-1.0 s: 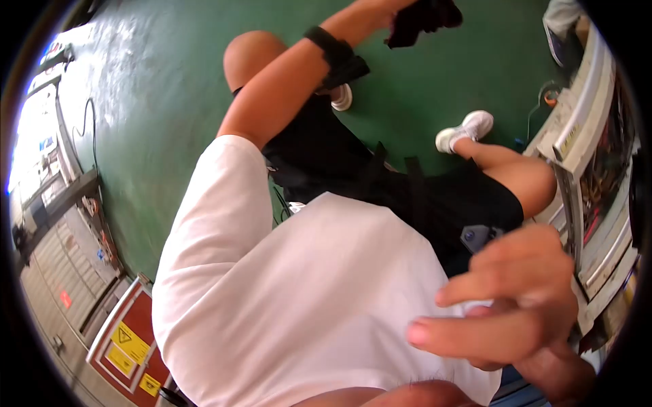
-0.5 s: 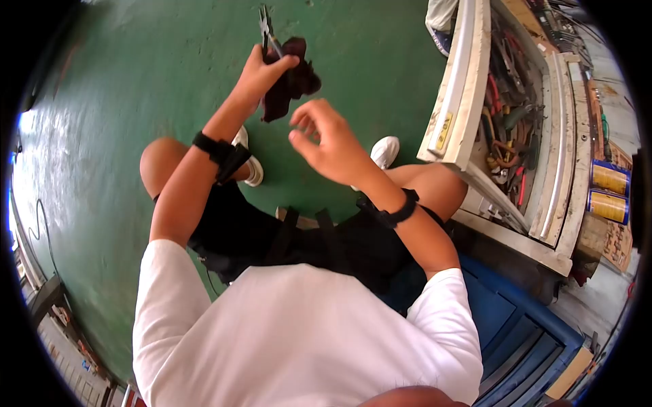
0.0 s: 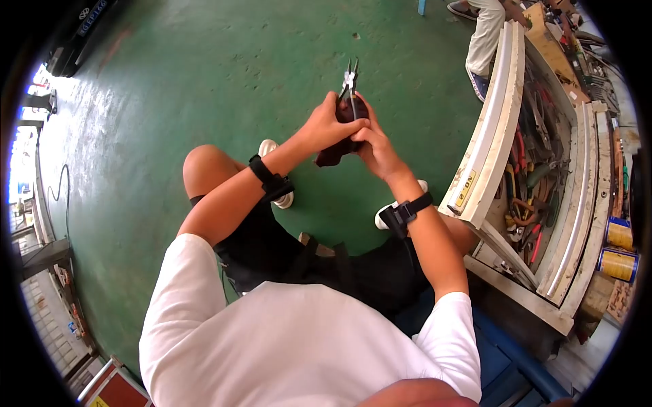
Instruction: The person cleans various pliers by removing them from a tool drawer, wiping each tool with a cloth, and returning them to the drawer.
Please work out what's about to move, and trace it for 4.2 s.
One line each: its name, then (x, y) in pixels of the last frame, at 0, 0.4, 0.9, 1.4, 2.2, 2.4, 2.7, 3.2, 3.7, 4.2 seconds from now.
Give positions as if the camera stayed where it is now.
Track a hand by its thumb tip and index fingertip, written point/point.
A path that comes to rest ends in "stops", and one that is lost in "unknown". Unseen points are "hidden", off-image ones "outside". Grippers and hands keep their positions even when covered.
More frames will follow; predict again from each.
black-handled pliers: (349, 83) (353, 81) (368, 103) (374, 121) (345, 114) (349, 111) (356, 118) (353, 116) (351, 104) (358, 111)
dark maroon cloth: (343, 132) (352, 142) (385, 125) (384, 128) (399, 129) (376, 130) (369, 138) (378, 129) (404, 118) (372, 120)
left hand: (364, 124)/(342, 109) (360, 120)/(341, 99) (360, 138)/(342, 113) (359, 151)/(346, 128) (322, 127)/(330, 109) (330, 124)/(336, 106) (344, 130)/(346, 110) (341, 125)/(343, 109) (338, 113)/(338, 98) (345, 127)/(343, 113)
right hand: (356, 134)/(356, 98) (349, 130)/(355, 109) (419, 110)/(399, 95) (407, 114)/(386, 102) (415, 116)/(414, 101) (388, 120)/(388, 101) (382, 123)/(383, 106) (389, 123)/(389, 99) (434, 111)/(424, 94) (378, 113)/(381, 97)

